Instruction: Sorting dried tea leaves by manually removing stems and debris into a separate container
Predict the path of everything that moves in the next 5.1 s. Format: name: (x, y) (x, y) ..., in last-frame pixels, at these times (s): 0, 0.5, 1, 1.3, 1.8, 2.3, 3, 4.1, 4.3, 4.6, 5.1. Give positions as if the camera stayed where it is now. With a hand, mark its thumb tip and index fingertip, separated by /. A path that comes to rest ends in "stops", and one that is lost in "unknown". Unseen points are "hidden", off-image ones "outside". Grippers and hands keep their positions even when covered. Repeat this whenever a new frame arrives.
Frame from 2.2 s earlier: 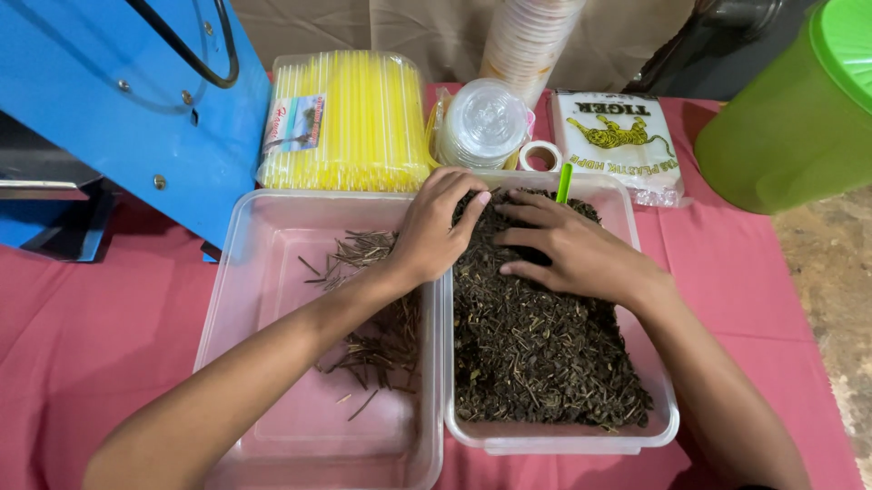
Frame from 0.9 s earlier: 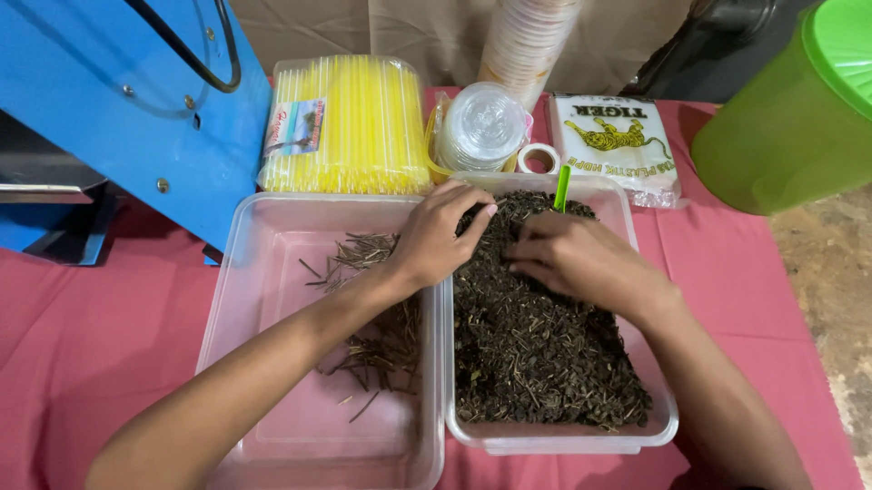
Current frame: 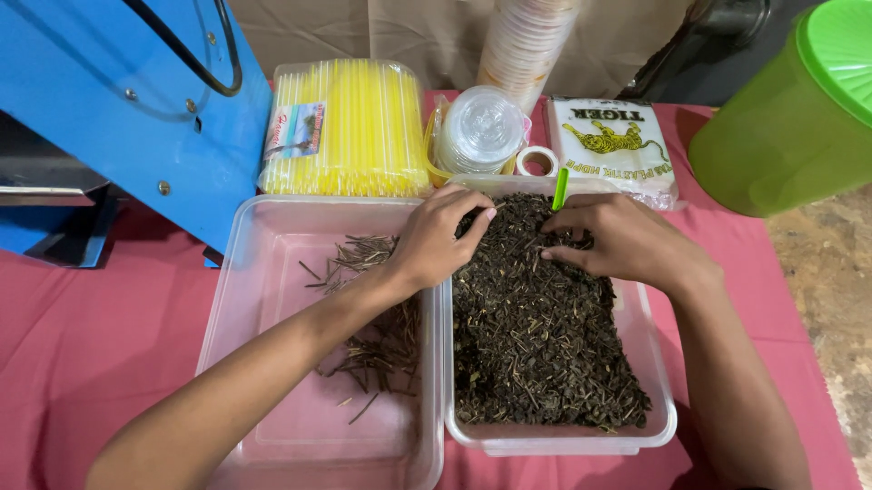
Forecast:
left hand: (485, 214)/(490, 214) (485, 214)/(491, 214) (495, 224)/(499, 218) (501, 229)/(504, 223) (498, 227)/(500, 220) (504, 232)/(506, 227) (502, 229)/(505, 224) (504, 233)/(504, 229) (501, 232)/(502, 231) stops
right hand: (547, 254)/(544, 235) (558, 237)/(547, 230) (545, 240)/(545, 233) (534, 226)/(534, 221) (529, 238)/(535, 234) (522, 232)/(518, 223) (516, 232)/(510, 225) (516, 232)/(509, 227) (517, 229)/(508, 223) (514, 233)/(501, 226) (511, 237)/(504, 234)

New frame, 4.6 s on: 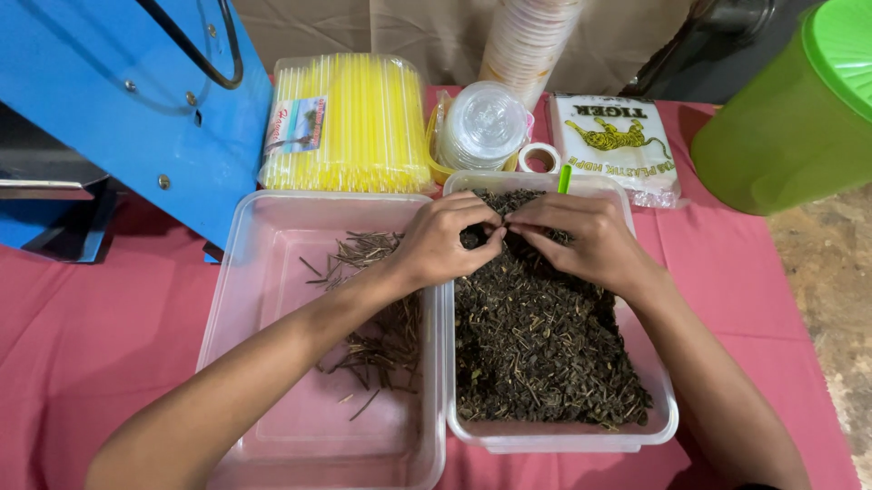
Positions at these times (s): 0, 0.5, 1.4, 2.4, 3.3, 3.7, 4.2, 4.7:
green plastic spoon: (564, 184) (564, 184) (564, 184) (560, 183) (581, 222) (579, 220) (554, 230) (550, 223)
left hand: (504, 232)/(502, 232) (500, 231)/(500, 232) (504, 229)/(511, 228) (503, 229)/(517, 224) (507, 240)/(519, 241) (510, 243)/(521, 243) (508, 240)/(518, 238) (511, 235)/(517, 235)
right hand: (518, 230)/(505, 223) (515, 234)/(507, 231) (519, 228)/(509, 223) (548, 202)/(571, 176) (578, 201)/(598, 214) (576, 207)/(581, 225) (548, 222)/(546, 238) (540, 218)/(535, 237)

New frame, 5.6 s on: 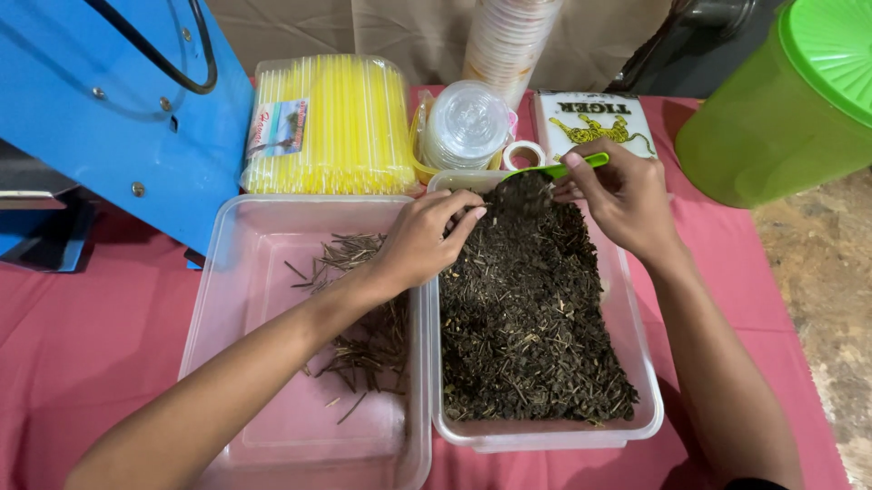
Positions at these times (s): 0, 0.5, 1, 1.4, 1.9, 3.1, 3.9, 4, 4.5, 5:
green plastic spoon: (548, 173) (588, 174) (562, 195) (558, 202) (577, 208) (585, 215) (582, 201) stops
right hand: (557, 162)/(552, 162) (592, 162)/(599, 164) (563, 184)/(573, 192) (567, 202)/(562, 188) (569, 196)/(592, 203) (590, 190)/(599, 165) (544, 231)/(522, 220) (544, 227)/(521, 218) (498, 247)/(493, 236) (534, 221)/(521, 215)

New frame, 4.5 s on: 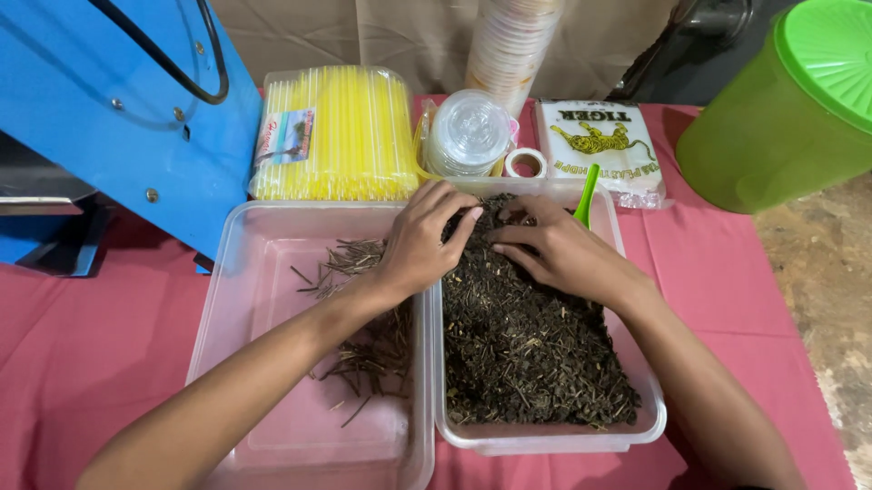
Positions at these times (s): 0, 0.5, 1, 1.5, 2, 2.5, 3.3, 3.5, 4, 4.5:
left hand: (478, 212)/(477, 209) (482, 218)/(485, 215) (481, 219)/(484, 216) (480, 218)/(484, 216) (480, 219)/(485, 217) (478, 219)/(487, 216) (479, 220)/(487, 218) (483, 220)/(487, 218) (489, 234)/(495, 232) (479, 219)/(491, 220)
right hand: (500, 253)/(495, 241) (535, 227)/(522, 221) (538, 237)/(527, 226) (529, 209)/(515, 201) (533, 224)/(522, 219) (534, 227)/(528, 221) (540, 229)/(524, 220) (540, 227)/(524, 218) (510, 244)/(500, 240) (504, 221)/(495, 214)

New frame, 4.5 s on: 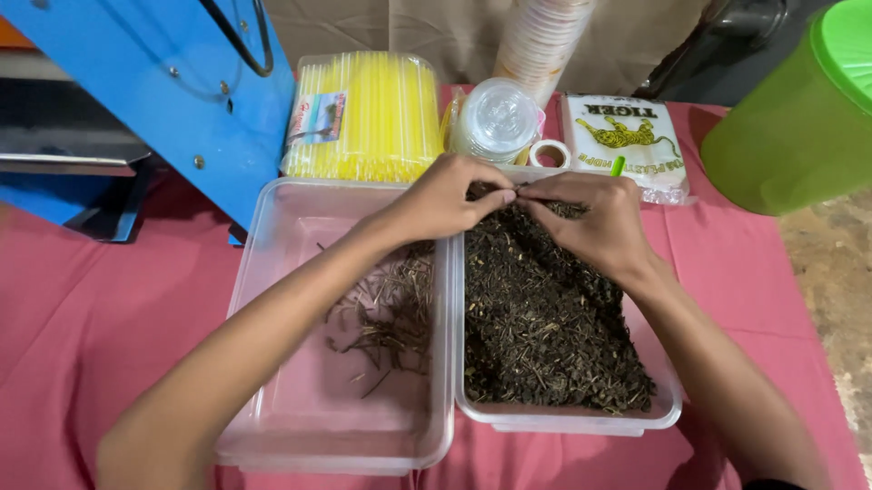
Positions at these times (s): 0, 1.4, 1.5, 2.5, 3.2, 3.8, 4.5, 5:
green plastic spoon: (612, 177) (612, 177) (612, 177) (612, 177) (612, 177) (612, 177) (604, 209) (605, 204)
left hand: (505, 200)/(516, 202) (369, 280)/(369, 252) (368, 275)/(370, 248) (368, 281)/(379, 251) (404, 247)/(402, 244) (489, 233)/(489, 218) (516, 204)/(521, 201) (529, 234)/(526, 246)
right hand: (530, 202)/(521, 195) (423, 278)/(418, 249) (420, 272)/(416, 248) (400, 260)/(396, 253) (416, 254)/(426, 249) (532, 221)/(527, 201) (605, 210)/(611, 198) (601, 201)/(621, 180)

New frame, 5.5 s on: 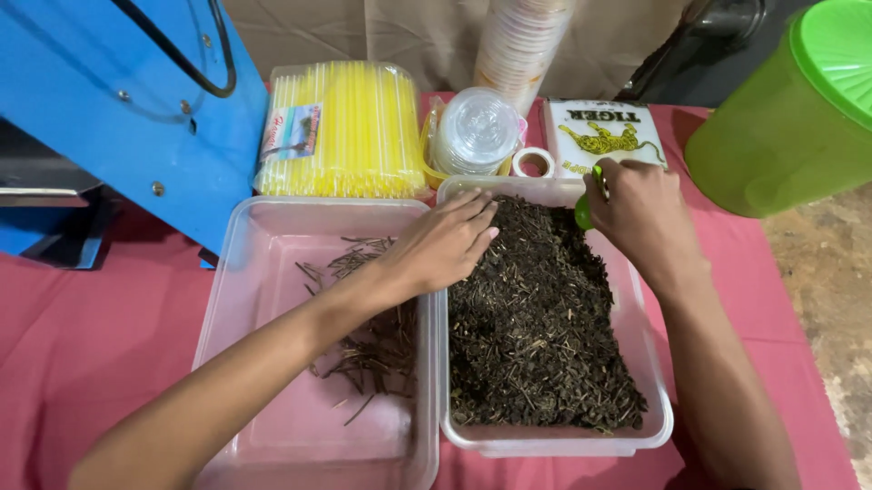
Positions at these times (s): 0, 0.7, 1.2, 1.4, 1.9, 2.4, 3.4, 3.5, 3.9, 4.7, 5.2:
green plastic spoon: (590, 200) (564, 200) (589, 224) (609, 252) (552, 325) (547, 239) (516, 283) (528, 261) (577, 200) (614, 249) (574, 243)
left hand: (490, 238)/(493, 211) (493, 235)/(499, 213) (499, 236)/(505, 211) (500, 236)/(506, 212) (502, 238)/(510, 217) (503, 243)/(512, 226) (496, 237)/(510, 216) (488, 234)/(507, 208) (485, 236)/(510, 208) (488, 243)/(509, 211) (508, 260)/(515, 213)
right hand: (594, 191)/(608, 192) (556, 207)/(565, 221) (587, 209)/(587, 208) (603, 231)/(584, 222) (533, 330)/(550, 325) (546, 216)/(541, 226) (537, 278)/(511, 282) (548, 259)/(522, 260) (605, 181)/(583, 184) (600, 219)/(634, 230) (558, 232)/(578, 256)

